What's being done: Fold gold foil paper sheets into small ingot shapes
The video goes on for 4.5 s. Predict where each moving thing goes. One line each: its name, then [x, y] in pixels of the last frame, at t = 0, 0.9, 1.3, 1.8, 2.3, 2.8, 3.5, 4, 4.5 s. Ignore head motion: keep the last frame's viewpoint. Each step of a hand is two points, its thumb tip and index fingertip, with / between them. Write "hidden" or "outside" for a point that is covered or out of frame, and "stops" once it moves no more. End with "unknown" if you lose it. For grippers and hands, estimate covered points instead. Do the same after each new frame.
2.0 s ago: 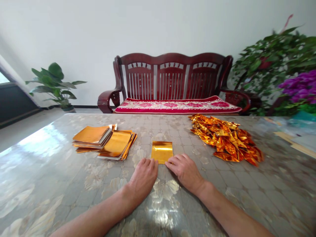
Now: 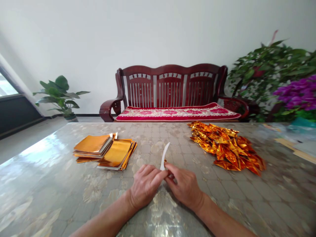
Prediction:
gold foil paper sheet: [164, 158] [170, 163] [165, 161] [166, 162] [165, 164] stops
left hand: [161, 177]/[168, 173] [159, 169]/[161, 168] [155, 166]/[155, 169] [159, 170]/[156, 173] [158, 166]/[155, 171] stops
right hand: [166, 176]/[164, 164] [170, 171]/[168, 171] [181, 168]/[175, 156] [169, 173]/[168, 174] [172, 169]/[173, 173] [172, 167]/[176, 172] stops

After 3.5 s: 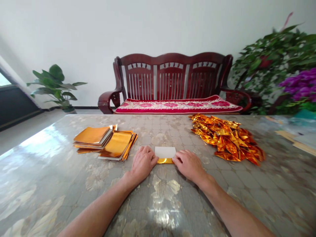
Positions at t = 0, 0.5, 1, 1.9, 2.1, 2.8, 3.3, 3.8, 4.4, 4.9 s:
left hand: [157, 156]/[154, 162] [157, 156]/[153, 162] [157, 157]/[154, 161] [157, 156]/[155, 161] [157, 156]/[155, 161] [157, 157]/[155, 161] [157, 156]/[153, 161] [157, 157]/[153, 160] [161, 161]/[164, 160] [160, 170]/[166, 164]
right hand: [174, 157]/[177, 162] [174, 157]/[177, 162] [175, 158]/[177, 162] [177, 161]/[176, 163] [175, 159]/[177, 163] [176, 160]/[179, 164] [176, 160]/[179, 163] [176, 160]/[178, 163] [175, 160]/[175, 156] [172, 166]/[168, 165]

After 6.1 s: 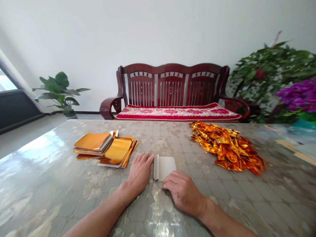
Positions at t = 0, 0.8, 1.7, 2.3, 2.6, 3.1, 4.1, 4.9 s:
gold foil paper sheet: [164, 168] [166, 179] [164, 173] [164, 172] stops
left hand: [148, 164]/[154, 155] [158, 174]/[160, 173] [161, 186]/[162, 184] [158, 173]/[155, 179] [158, 173]/[153, 177] [157, 174]/[152, 175] [158, 175]/[160, 174] [162, 183]/[167, 180]
right hand: [169, 182]/[166, 189] [180, 174]/[170, 175] [177, 178]/[173, 180] [175, 169]/[176, 175] [177, 170]/[176, 173] [174, 170]/[174, 174] [173, 170]/[175, 173] [177, 169]/[178, 172]

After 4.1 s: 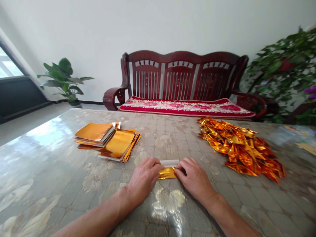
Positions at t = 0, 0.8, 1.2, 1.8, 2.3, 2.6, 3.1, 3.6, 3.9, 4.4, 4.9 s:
gold foil paper sheet: [168, 169] [170, 168] [170, 168] [167, 168] [167, 170] [168, 170] [172, 166] [172, 163] stops
left hand: [161, 173]/[164, 172] [165, 181]/[171, 179] [164, 183]/[171, 177] [161, 186]/[170, 176] [150, 188]/[163, 178] [141, 188]/[162, 182] [158, 175]/[167, 179] [162, 171]/[166, 172] [167, 170]/[165, 172] [159, 166]/[164, 168] [157, 165]/[164, 168]
right hand: [178, 168]/[180, 172] [182, 167]/[183, 171] [182, 168]/[183, 169] [175, 169]/[178, 170] [179, 169]/[181, 169] [181, 165]/[181, 167] [173, 177]/[172, 177] [175, 170]/[175, 175] [176, 170]/[176, 174] [172, 167]/[174, 171] [172, 165]/[174, 170]

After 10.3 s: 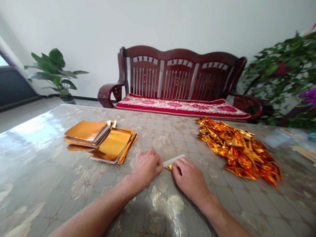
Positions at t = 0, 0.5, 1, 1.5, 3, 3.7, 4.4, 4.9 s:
gold foil paper sheet: [171, 163] [171, 161] [172, 162] [173, 164] [177, 169] [178, 174] stops
left hand: [159, 163]/[159, 166] [166, 164]/[160, 165] [165, 163]/[164, 162] [169, 173]/[168, 173] [173, 174]/[176, 170] [176, 182]/[176, 174] [175, 181]/[176, 172] [173, 182]/[174, 170]
right hand: [176, 165]/[177, 172] [176, 165]/[176, 171] [175, 164]/[175, 169] [178, 164]/[178, 167] [184, 162]/[187, 165] [181, 164]/[181, 164] [182, 165]/[180, 167] [180, 166]/[177, 168]

